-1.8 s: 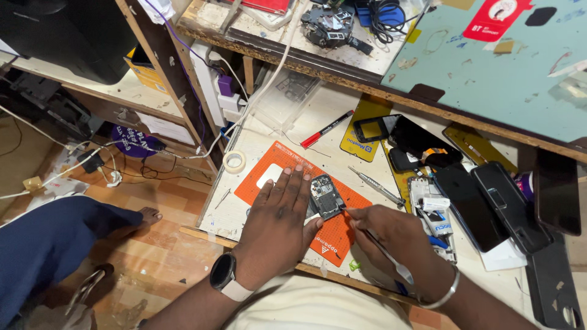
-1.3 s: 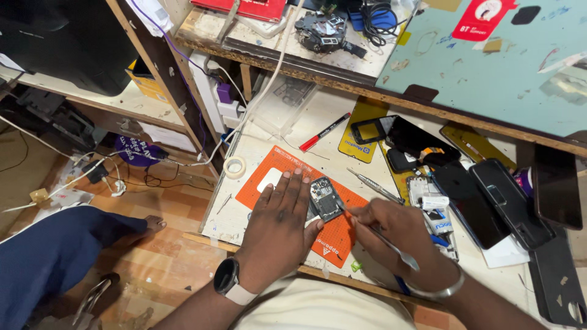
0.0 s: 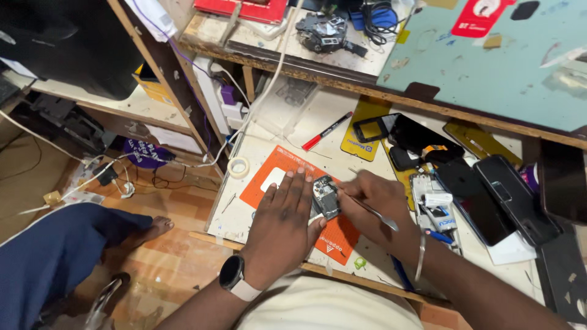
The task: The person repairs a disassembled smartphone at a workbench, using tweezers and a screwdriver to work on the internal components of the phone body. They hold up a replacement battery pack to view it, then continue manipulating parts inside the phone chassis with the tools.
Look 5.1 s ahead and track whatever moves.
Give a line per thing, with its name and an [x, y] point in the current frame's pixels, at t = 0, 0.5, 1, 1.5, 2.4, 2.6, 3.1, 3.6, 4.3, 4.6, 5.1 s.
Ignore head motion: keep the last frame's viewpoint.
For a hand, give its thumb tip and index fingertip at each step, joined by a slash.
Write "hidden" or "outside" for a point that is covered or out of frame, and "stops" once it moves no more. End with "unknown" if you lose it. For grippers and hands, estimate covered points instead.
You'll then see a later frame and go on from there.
metal spudger with wide flat blades: [370, 210] [373, 205] [379, 209] [370, 197] [386, 204] [372, 216] [380, 213] [370, 193] [380, 194] [391, 176] [397, 182]
left hand: [323, 221]/[306, 179] [322, 220]/[304, 178] [322, 221]/[304, 179] [321, 221]/[305, 178] [321, 222]/[304, 178] [322, 222]/[304, 179] [322, 222]/[304, 179] [325, 222]/[307, 178] [324, 222]/[306, 179] [323, 222]/[305, 177] [334, 202]/[325, 190]
right hand: [341, 196]/[354, 200] [345, 195]/[357, 199] [343, 194]/[355, 197] [344, 191]/[355, 196] [351, 200]/[362, 204] [343, 210]/[346, 209] [343, 204]/[348, 199] [339, 189]/[347, 190] [345, 193]/[349, 190] [351, 181]/[354, 180] [360, 190]/[358, 186]

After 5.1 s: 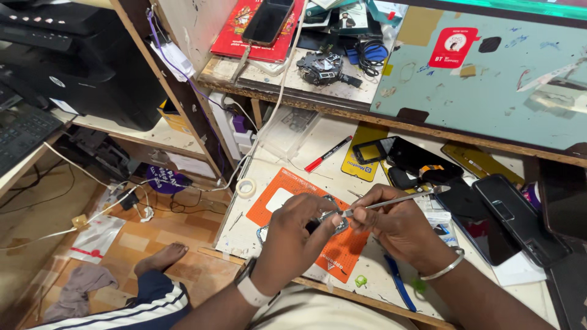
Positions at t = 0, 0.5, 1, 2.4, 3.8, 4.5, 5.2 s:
opened smartphone chassis: [321, 223] [310, 236] [323, 220] [293, 229] stops
metal spudger with wide flat blades: [393, 201] [385, 198] [375, 207] [311, 176] stops
left hand: [336, 221]/[327, 210] [326, 203]/[323, 194] [328, 219]/[324, 217] [225, 258]/[218, 263] [258, 301]/[250, 307] [251, 301]/[243, 308] outside
right hand: [363, 211]/[362, 207] [357, 205]/[356, 201] [340, 222]/[342, 220] unknown

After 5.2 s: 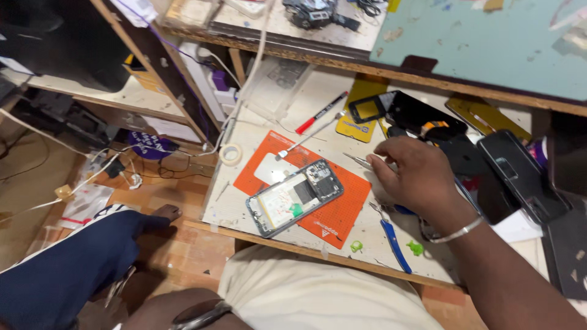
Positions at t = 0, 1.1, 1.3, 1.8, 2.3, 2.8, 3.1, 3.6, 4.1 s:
metal spudger with wide flat blades: [310, 135] [321, 131] [323, 130] [320, 133] [319, 131] [326, 136] [350, 156] [390, 201] [387, 210]
left hand: outside/[241, 329] [296, 142]/[293, 137] [292, 141]/[291, 134] [292, 145]/[285, 143] [294, 147]/[289, 137] [301, 144]/[300, 141] [319, 166]/[325, 166] [323, 169]/[311, 160] [327, 182]/[312, 159]
right hand: [370, 162]/[377, 156] [353, 172]/[357, 166] [354, 173]/[357, 166] [355, 170]/[359, 164] [355, 167]/[361, 158] [355, 166]/[365, 137] [364, 158]/[374, 147] [352, 179]/[359, 172] [351, 194]/[353, 188]

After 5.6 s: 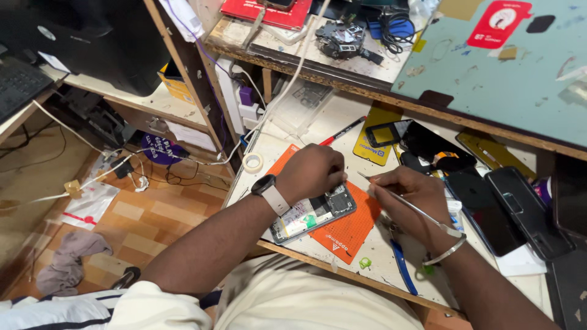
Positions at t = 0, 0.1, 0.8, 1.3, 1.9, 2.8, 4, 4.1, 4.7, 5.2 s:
opened smartphone chassis: [314, 211] [313, 212] [316, 217] [316, 217] [319, 213] [315, 216] [330, 207] [329, 212] [319, 197] [322, 208]
metal spudger with wide flat blades: [413, 208] [408, 217] [399, 231] [383, 241] [395, 239] [402, 227] [396, 215] [397, 215] [379, 248] [399, 232]
left hand: [346, 183]/[336, 175] [343, 172]/[337, 170] [346, 192]/[334, 178] [347, 180]/[338, 176] [348, 177]/[339, 172] [343, 179]/[337, 176] [316, 228]/[329, 194] [310, 228]/[336, 197] [306, 215]/[330, 176] [320, 238]/[344, 190]
right hand: [374, 189]/[375, 184] [367, 198]/[367, 194] [363, 212]/[366, 209] [366, 218]/[362, 209] [368, 217]/[366, 213] [359, 208]/[360, 203] [370, 192]/[373, 185] [371, 193]/[373, 185] [358, 234]/[362, 221] [369, 219]/[371, 206]

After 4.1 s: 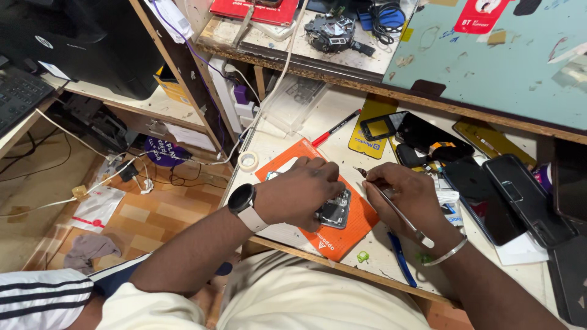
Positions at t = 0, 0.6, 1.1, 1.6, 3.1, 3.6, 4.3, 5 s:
opened smartphone chassis: [328, 207] [318, 193] [321, 204] [333, 206] [323, 201] [310, 193] [310, 193] [316, 202]
metal spudger with wide flat blades: [396, 208] [379, 242] [399, 225] [410, 226] [412, 246] [397, 153] [371, 153] [381, 158]
slim metal pry tool: hidden hidden hidden hidden hidden [249, 245] [307, 200] [378, 237]
left hand: [309, 224]/[334, 192] [305, 211]/[327, 172] [318, 234]/[342, 184] [345, 244]/[342, 182] [314, 244]/[281, 175] [205, 288]/[213, 270] [335, 237]/[329, 252] [332, 177]/[324, 157]
right hand: [368, 187]/[370, 179] [357, 228]/[361, 215] [367, 212]/[370, 200] [382, 200]/[381, 186] [366, 227]/[366, 215] [383, 197]/[391, 182] [380, 176]/[388, 157] [460, 212]/[422, 207]

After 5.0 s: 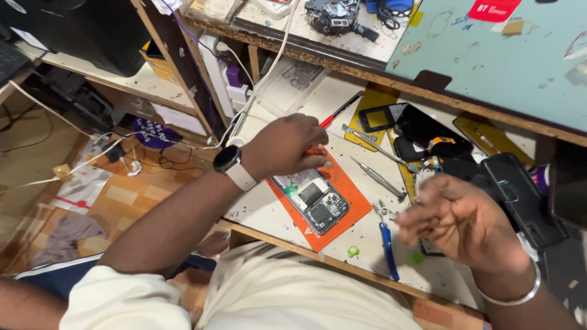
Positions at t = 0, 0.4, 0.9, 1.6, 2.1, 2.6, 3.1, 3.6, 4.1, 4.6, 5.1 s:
opened smartphone chassis: [309, 193] [316, 201] [319, 203] stops
slim metal pry tool: [371, 231] [405, 250] [395, 252] [390, 247] [390, 246] [377, 240] [378, 241] [382, 240] [377, 237] [382, 244] [390, 248]
left hand: [327, 168]/[320, 146] [320, 208]/[324, 180] [302, 227]/[332, 193] [303, 224]/[330, 190] [302, 224]/[329, 190] [302, 225]/[329, 189] [305, 223]/[320, 181] stops
right hand: [457, 210]/[418, 203] [377, 230]/[378, 215] [370, 239]/[378, 234] [365, 230]/[368, 223] [360, 226]/[364, 221] [352, 222]/[358, 221] [352, 221]/[355, 219] [353, 220]/[357, 213] [349, 215]/[356, 213] [353, 223]/[359, 220] [360, 226]/[364, 219]

